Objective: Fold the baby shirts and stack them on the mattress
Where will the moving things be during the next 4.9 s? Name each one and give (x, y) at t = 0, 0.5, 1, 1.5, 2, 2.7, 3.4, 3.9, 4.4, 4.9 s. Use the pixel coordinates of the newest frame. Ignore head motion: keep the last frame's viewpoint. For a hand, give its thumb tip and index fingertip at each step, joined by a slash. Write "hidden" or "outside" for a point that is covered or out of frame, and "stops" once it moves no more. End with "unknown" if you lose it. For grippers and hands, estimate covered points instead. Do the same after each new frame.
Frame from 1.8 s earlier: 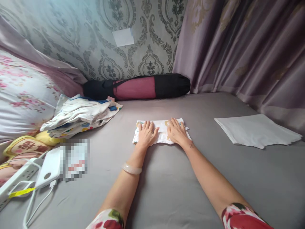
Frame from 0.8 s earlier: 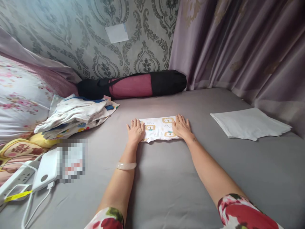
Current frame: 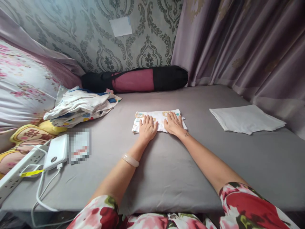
left hand: (157, 122)/(152, 116) (143, 124)/(140, 118) (137, 124)/(136, 120) (132, 124)/(133, 119) (130, 125)/(131, 119) (130, 123)/(130, 119) (145, 125)/(146, 119) (150, 128)/(148, 120) stops
right hand: (165, 119)/(168, 113) (153, 122)/(156, 115) (147, 119)/(149, 113) (144, 119)/(146, 114) (139, 119)/(142, 113) (133, 119)/(135, 113) (148, 118)/(149, 113) (155, 116)/(156, 111) (160, 118)/(161, 113) (169, 116)/(171, 111)

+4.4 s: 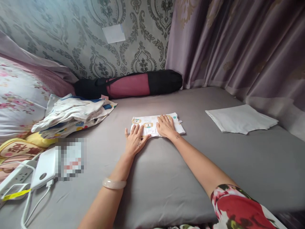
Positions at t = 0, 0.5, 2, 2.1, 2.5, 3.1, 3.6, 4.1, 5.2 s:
white baby shirt with orange lion print: (156, 125) (156, 125) (156, 126) (157, 127) (159, 128) (177, 122) (228, 113) (256, 112) (243, 117)
right hand: (158, 123)/(158, 117) (166, 121)/(168, 116) (176, 123)/(178, 124) (176, 123)/(178, 124) (176, 122)/(179, 123) (192, 116)/(197, 118) (246, 109)/(246, 110) unknown

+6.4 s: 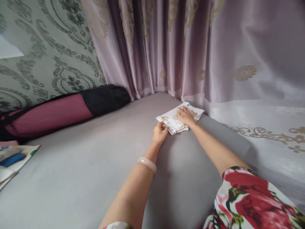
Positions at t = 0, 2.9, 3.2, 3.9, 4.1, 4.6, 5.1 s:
white baby shirt with orange lion print: (177, 118) (156, 145) stops
pale pink long-sleeved baby shirt: hidden outside outside (34, 166) (64, 157) (78, 159) (81, 155)
left hand: (168, 127)/(166, 124) outside outside (34, 141)/(38, 145) (56, 140)/(63, 140) (65, 147)/(63, 150) (100, 148)/(92, 151)
right hand: (179, 111)/(180, 109) (136, 145)/(138, 140) (137, 145)/(138, 140) (100, 142)/(99, 142) (83, 143)/(90, 137) (92, 141)/(98, 138) (90, 140)/(95, 136)

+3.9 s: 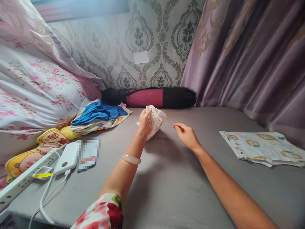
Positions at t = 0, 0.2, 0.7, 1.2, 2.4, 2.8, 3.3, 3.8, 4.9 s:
pale pink long-sleeved baby shirt: (153, 121) (160, 124) (162, 130) (162, 128) (168, 123) (167, 130) (169, 110) (178, 112) (174, 135)
left hand: (153, 108)/(150, 111) (163, 112)/(161, 115) (158, 119)/(156, 120) (172, 131)/(167, 130) (144, 110)/(141, 105) (139, 106)/(135, 106) unknown
right hand: (176, 126)/(172, 126) (172, 121)/(172, 120) (172, 123)/(172, 123) (174, 122)/(172, 121) (194, 108)/(189, 105) (198, 110)/(196, 110) (196, 91)/(197, 94) (201, 89)/(200, 93) (221, 100)/(215, 103)

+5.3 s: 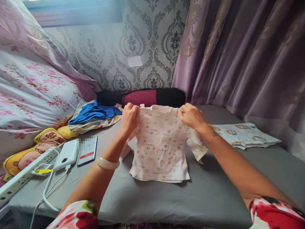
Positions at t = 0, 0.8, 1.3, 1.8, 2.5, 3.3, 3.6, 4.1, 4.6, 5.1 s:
left hand: (138, 109)/(140, 112) (144, 120)/(144, 121) (146, 120)/(146, 121) (150, 119)/(150, 120) (131, 134)/(126, 137) (140, 137)/(136, 136) (137, 140)/(132, 140) (120, 122)/(118, 124) (115, 124)/(116, 123) (139, 122)/(141, 121)
right hand: (181, 111)/(180, 114) (170, 121)/(170, 122) (168, 120)/(167, 120) (165, 120)/(166, 120) (186, 138)/(190, 141) (182, 137)/(183, 139) (182, 143)/(184, 140) (194, 130)/(195, 132) (208, 128)/(204, 125) (172, 121)/(174, 120)

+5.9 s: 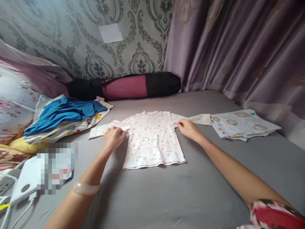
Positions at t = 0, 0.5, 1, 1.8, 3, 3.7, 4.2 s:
left hand: (126, 131)/(123, 135) (129, 159)/(125, 164) (124, 159)/(120, 165) (144, 136)/(140, 129) (154, 132)/(152, 129) (159, 131)/(149, 126) (146, 130)/(141, 126)
right hand: (178, 124)/(177, 126) (179, 153)/(185, 159) (184, 153)/(191, 158) (159, 138)/(162, 129) (158, 121)/(155, 120) (157, 112)/(156, 110) (145, 114)/(140, 115)

